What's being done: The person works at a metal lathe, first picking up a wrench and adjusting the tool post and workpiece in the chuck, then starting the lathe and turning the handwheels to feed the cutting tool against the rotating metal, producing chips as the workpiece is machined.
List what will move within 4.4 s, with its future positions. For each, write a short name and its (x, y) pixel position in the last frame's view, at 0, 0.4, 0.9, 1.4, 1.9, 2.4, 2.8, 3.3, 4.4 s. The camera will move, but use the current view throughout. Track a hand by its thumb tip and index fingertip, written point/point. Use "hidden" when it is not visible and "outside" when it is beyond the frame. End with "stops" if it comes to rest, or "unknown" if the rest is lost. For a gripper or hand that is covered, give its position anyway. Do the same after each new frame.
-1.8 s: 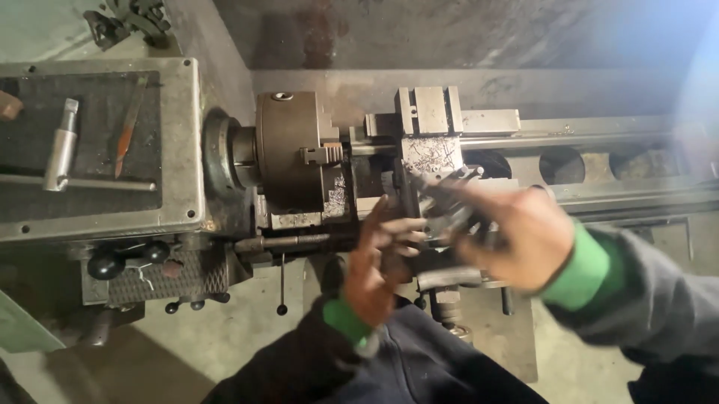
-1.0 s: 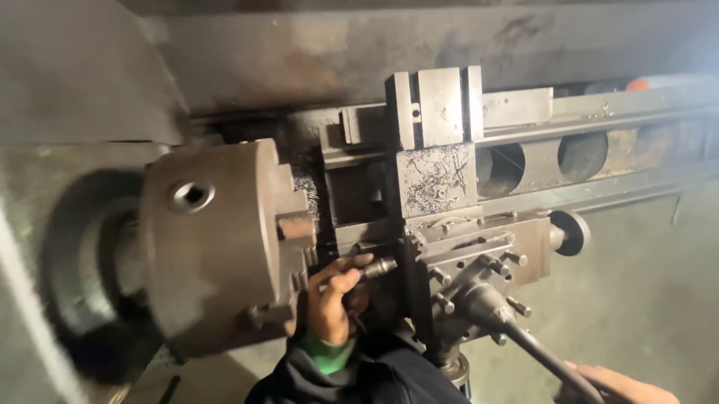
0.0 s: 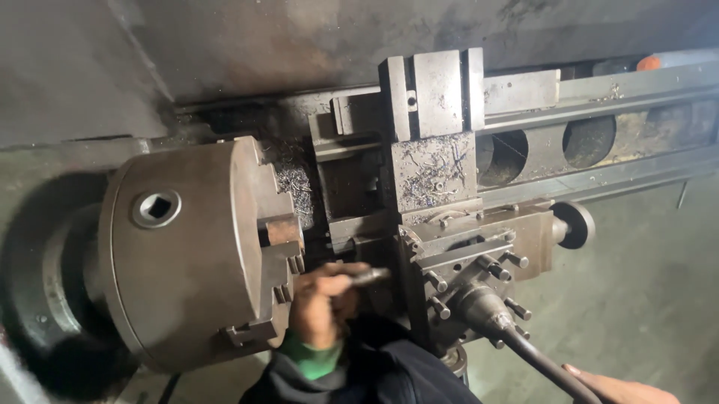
L-shaped steel socket wrench: (362, 278) (371, 292) (419, 370) (389, 378) outside (459, 386) (530, 342) (496, 281) (475, 259)
left hand: (343, 283)/(364, 274) (347, 294)/(368, 283) (453, 376)/(435, 341) outside/(355, 348) outside (410, 370)/(392, 354) (451, 355)/(391, 317) (549, 361)/(472, 322) (485, 318)/(432, 300)
right hand: outside/(652, 373) (575, 403)/(562, 354) outside/(543, 351) outside outside outside outside/(701, 392) (506, 244)/(478, 222) (503, 220)/(499, 202)

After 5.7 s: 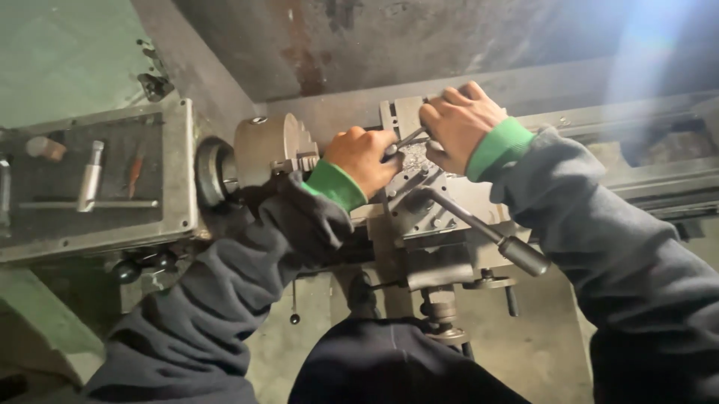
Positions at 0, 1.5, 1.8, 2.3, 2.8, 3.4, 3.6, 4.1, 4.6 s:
L-shaped steel socket wrench: (411, 137) (394, 181) (394, 185) (395, 179) (385, 120) (378, 127) (379, 129) (370, 123) (384, 138)
left hand: (405, 157)/(394, 146) (389, 146)/(401, 154) (399, 143)/(402, 154) (408, 151)/(414, 162) (392, 141)/(388, 110) (390, 127)/(388, 121) (390, 133)/(389, 132) (383, 135)/(387, 119) (391, 132)/(390, 128)
right hand: (429, 155)/(435, 120) (363, 233)/(408, 193) (368, 233)/(409, 197) (383, 218)/(412, 189) (400, 146)/(399, 120) (399, 144)/(368, 96) (410, 162)/(365, 100) (390, 160)/(373, 103) (401, 139)/(392, 122)

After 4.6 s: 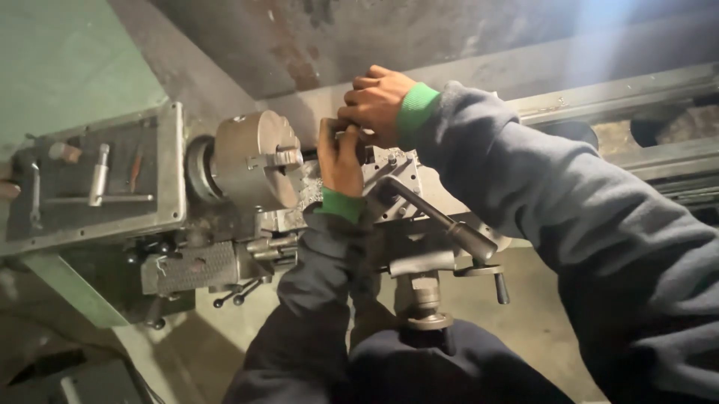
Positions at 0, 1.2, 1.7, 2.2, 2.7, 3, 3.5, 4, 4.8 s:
L-shaped steel socket wrench: (344, 130) (337, 139) (320, 133) (334, 137) (352, 139) (101, 136) (72, 183) (72, 174) (72, 174)
round three-jaw lathe chuck: (255, 160) (255, 160) (255, 160) (255, 160) (255, 160) (255, 160) (255, 160) (279, 154) (287, 152)
lathe carriage with tool post and long handle: (389, 191) (389, 191) (389, 191) (389, 191) (389, 191) (389, 191) (389, 191) (416, 192) (394, 185)
dark carriage handwheel with crank: (480, 269) (480, 269) hidden hidden hidden hidden (506, 259) (511, 275) (490, 267)
left hand: (349, 124)/(350, 119) (354, 132)/(359, 138) (333, 116)/(336, 119) (336, 119)/(340, 125) (370, 132)/(372, 119) (133, 168)/(126, 138) (95, 202)/(76, 184) (256, 147)/(230, 122) (323, 284)/(304, 278)
right hand: (361, 131)/(349, 114) (370, 148)/(367, 131) (373, 155)/(375, 135) (371, 153)/(380, 140) (421, 166)/(410, 104) (507, 154)/(509, 124) (524, 236)/(506, 259) (488, 280)/(488, 287) (485, 281)/(493, 284)

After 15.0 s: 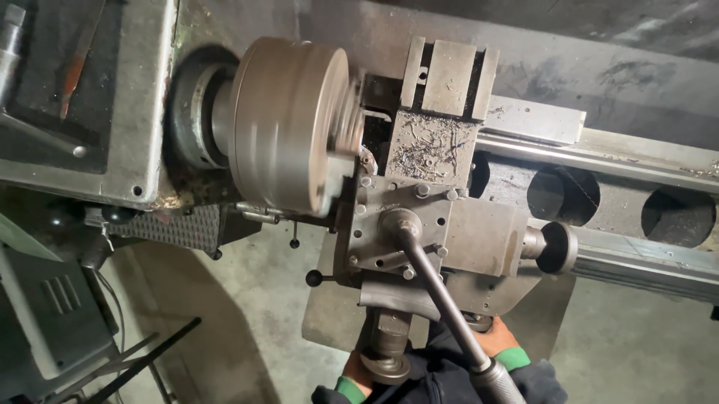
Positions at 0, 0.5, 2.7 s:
lathe carriage with tool post and long handle: (399, 228) (395, 229) (415, 228)

